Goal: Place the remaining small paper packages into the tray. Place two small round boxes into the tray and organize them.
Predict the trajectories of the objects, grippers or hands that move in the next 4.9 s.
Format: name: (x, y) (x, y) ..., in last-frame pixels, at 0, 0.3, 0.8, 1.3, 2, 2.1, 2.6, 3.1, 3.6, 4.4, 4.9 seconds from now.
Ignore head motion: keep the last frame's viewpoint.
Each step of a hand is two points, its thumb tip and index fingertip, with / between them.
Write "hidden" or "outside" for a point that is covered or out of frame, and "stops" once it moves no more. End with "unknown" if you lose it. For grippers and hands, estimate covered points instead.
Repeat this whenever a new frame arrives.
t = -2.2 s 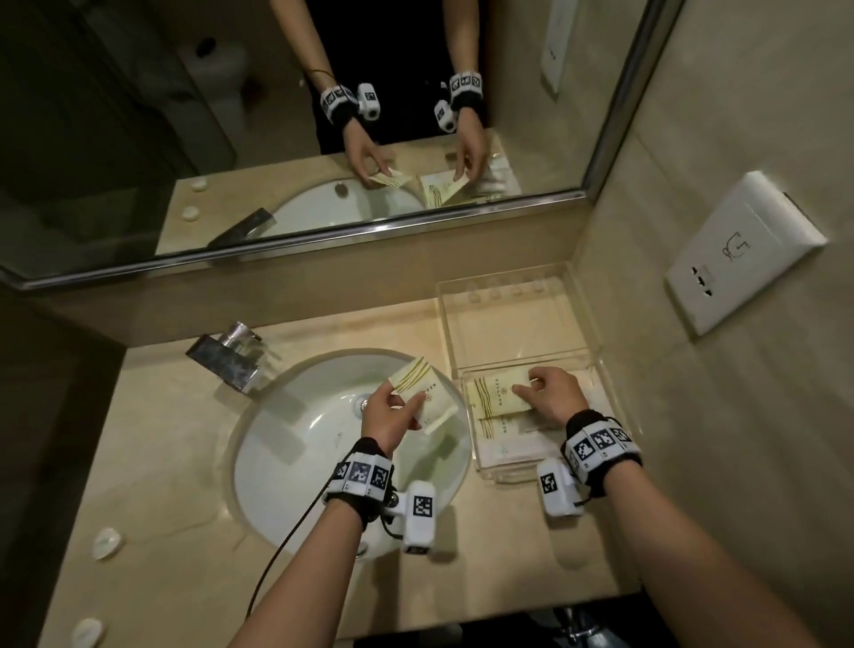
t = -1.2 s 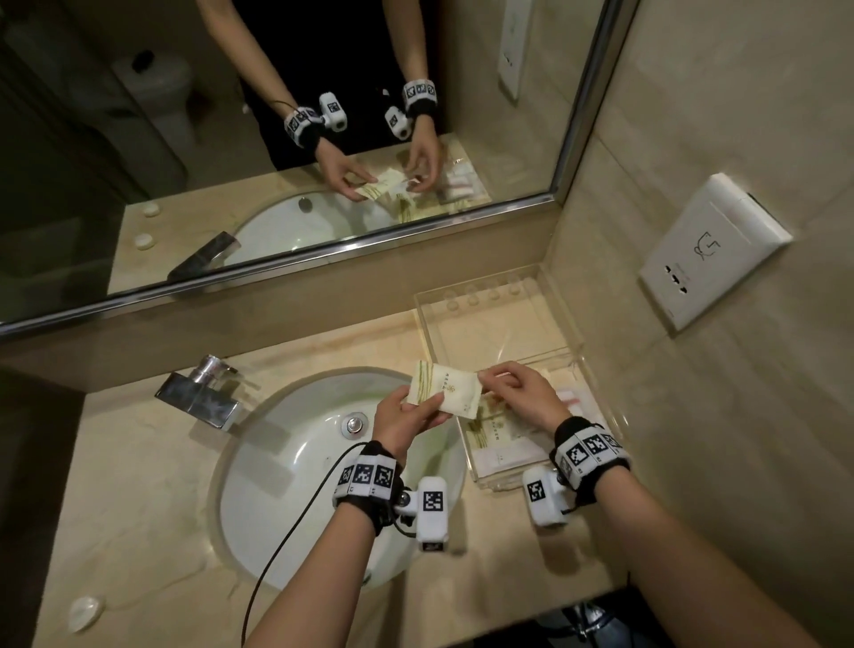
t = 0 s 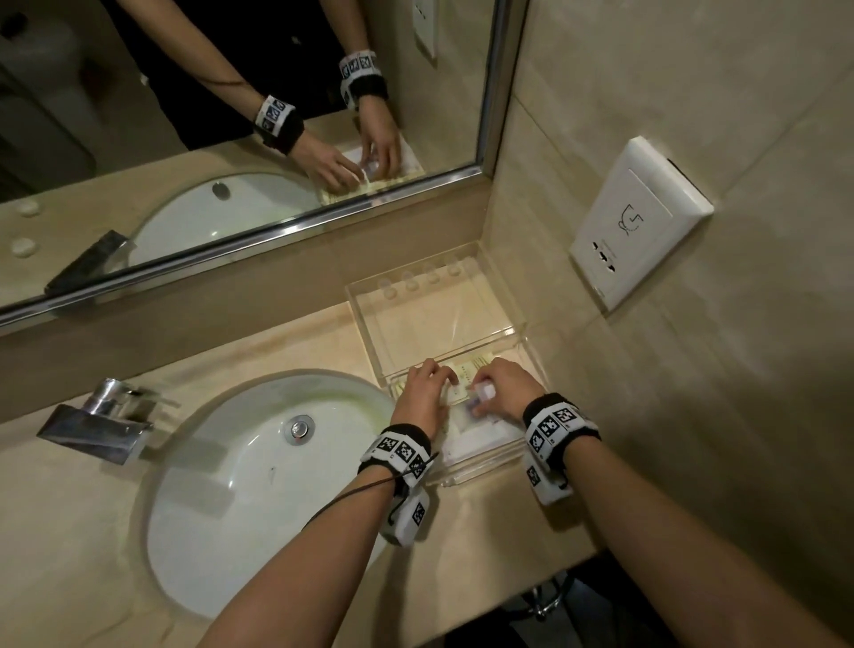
small round white box: outside outside outside outside outside outside outside outside outside (378, 428) (510, 356)
small round white box: outside outside outside outside outside outside outside outside outside (321, 474) (423, 414)
left hand: (438, 409)/(454, 384) (439, 406)/(452, 382) (432, 413)/(440, 384) (446, 416)/(455, 394) (351, 453)/(348, 437) (310, 482)/(303, 466) outside outside outside (327, 500)/(314, 472) (439, 432)/(425, 406)
right hand: (472, 415)/(476, 391) (484, 421)/(485, 400) (482, 405)/(481, 379) (494, 398)/(502, 380) (397, 403)/(393, 390) (356, 425)/(352, 415) (140, 613)/(132, 610) outside outside (358, 463)/(355, 430) (511, 364)/(513, 350)

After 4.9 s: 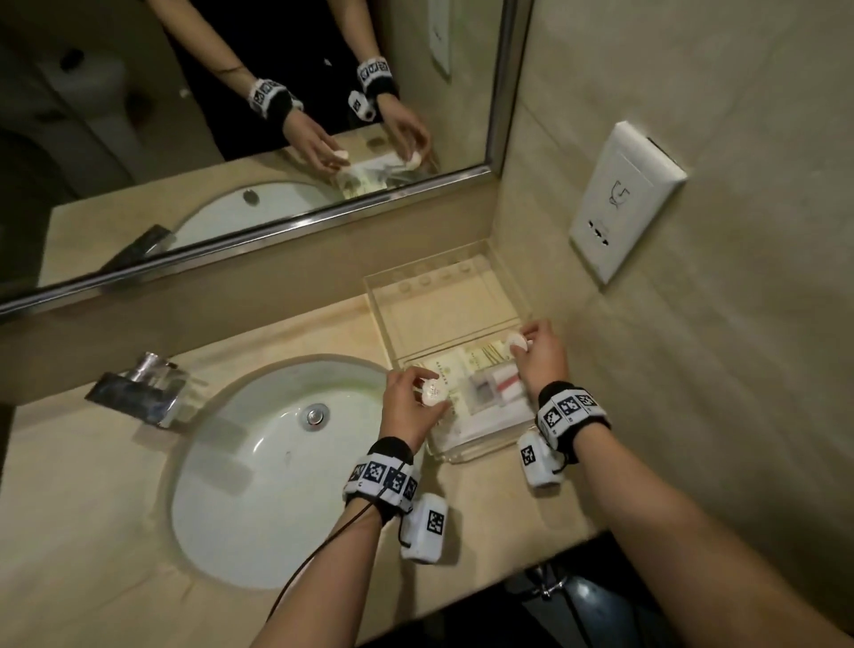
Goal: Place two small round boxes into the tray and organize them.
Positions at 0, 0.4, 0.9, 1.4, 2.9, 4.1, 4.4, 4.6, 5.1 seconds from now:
small round white box: (434, 391) (427, 390) (435, 377) (474, 358) (513, 344) (498, 348) stops
left hand: (448, 405)/(436, 380) (440, 398)/(429, 376) (449, 386)/(440, 364) (478, 373)/(477, 349) (496, 361)/(499, 349) (487, 411)/(486, 373) (482, 405)/(496, 370) (480, 402)/(499, 367) (469, 388)/(475, 364)
right hand: (517, 348)/(519, 334) (524, 346)/(524, 327) (509, 346)/(513, 337) (495, 347)/(501, 345) (519, 353)/(519, 334) (502, 395)/(514, 363) (506, 389)/(515, 358) (507, 389)/(511, 361) (508, 383)/(517, 355)

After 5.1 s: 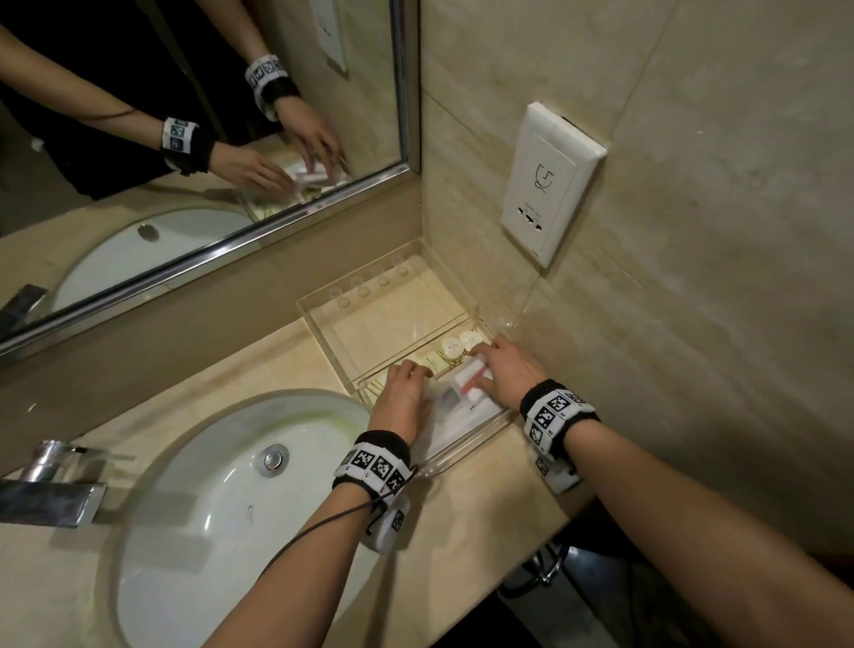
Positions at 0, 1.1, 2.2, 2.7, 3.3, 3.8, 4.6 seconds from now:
cream striped paper packet: (380, 385) (413, 376) (406, 380) (401, 387) stops
clear sachet with red stripe: (466, 383) (447, 415) (431, 418) stops
left hand: (431, 397)/(432, 370) (399, 411)/(408, 381) (400, 412)/(403, 384) (390, 416)/(392, 392) (430, 453)/(428, 437) (402, 422)/(414, 391) (399, 417)/(413, 386)
right hand: (468, 382)/(472, 352) (444, 400)/(442, 382) (422, 383)/(429, 377) (428, 402)/(436, 387) (488, 407)/(501, 388) (451, 374)/(434, 360) (464, 388)/(447, 369)

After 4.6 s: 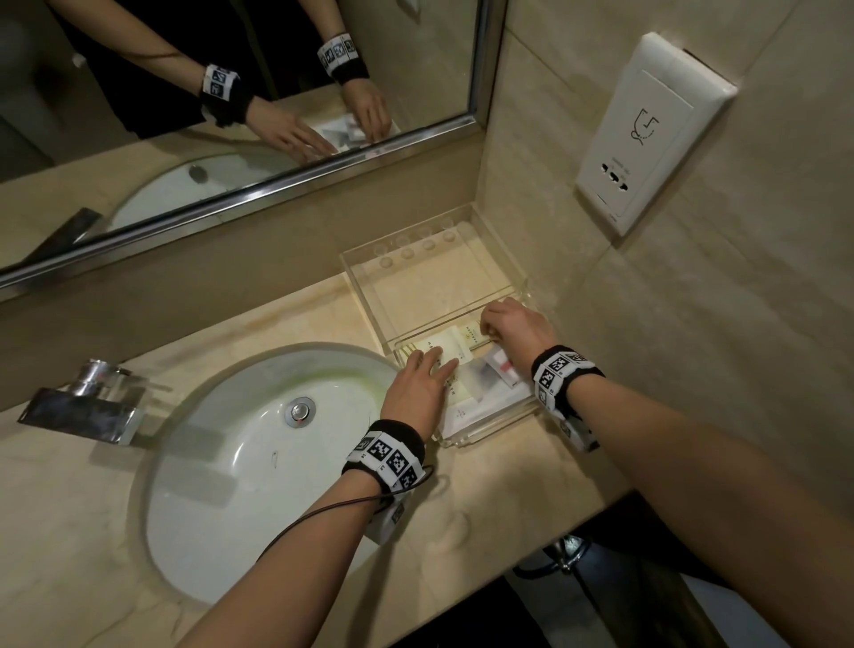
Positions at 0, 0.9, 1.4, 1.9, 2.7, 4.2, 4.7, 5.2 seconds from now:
clear sachet with red stripe: (492, 369) (492, 369) (520, 365) (529, 357) (520, 357) (507, 356) stops
clear acrylic tray: (476, 369) (476, 369) (476, 369) (476, 369) (476, 369) (482, 369) (475, 361) (464, 333)
left hand: (436, 381)/(453, 352) (439, 379)/(448, 351) (448, 408)/(441, 398) (502, 367)/(506, 349) (492, 367)/(499, 345) (436, 435)/(423, 408) (430, 432)/(407, 398) (416, 394)/(404, 374)
right hand: (504, 362)/(489, 340) (503, 333)/(492, 316) (513, 386)/(517, 353) (512, 367)/(539, 344) (518, 361)/(537, 333) (531, 397)/(540, 402) (522, 388)/(537, 384) (508, 358)/(521, 354)

